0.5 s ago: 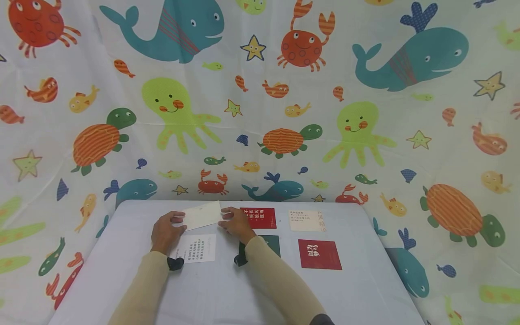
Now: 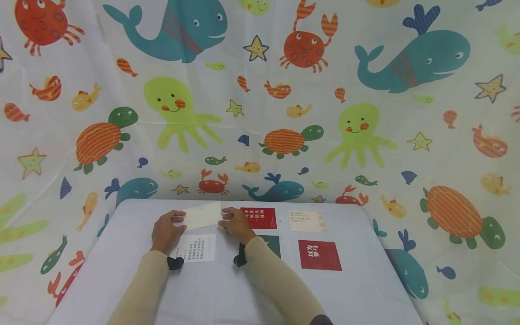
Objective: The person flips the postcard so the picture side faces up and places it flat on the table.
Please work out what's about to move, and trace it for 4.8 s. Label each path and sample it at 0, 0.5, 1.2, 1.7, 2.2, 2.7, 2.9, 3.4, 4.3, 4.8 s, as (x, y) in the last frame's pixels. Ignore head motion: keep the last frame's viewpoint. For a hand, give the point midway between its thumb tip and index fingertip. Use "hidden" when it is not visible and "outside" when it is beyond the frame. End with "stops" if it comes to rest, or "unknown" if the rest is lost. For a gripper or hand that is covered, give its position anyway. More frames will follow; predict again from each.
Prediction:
left hand: (178, 222) (178, 222) (177, 221) (176, 218) (175, 215) (174, 213) (174, 212) (172, 211) stops
right hand: (215, 218) (215, 217) (217, 214) (217, 212) (217, 211) (216, 211) (216, 210) (216, 209) (215, 206) (218, 204)

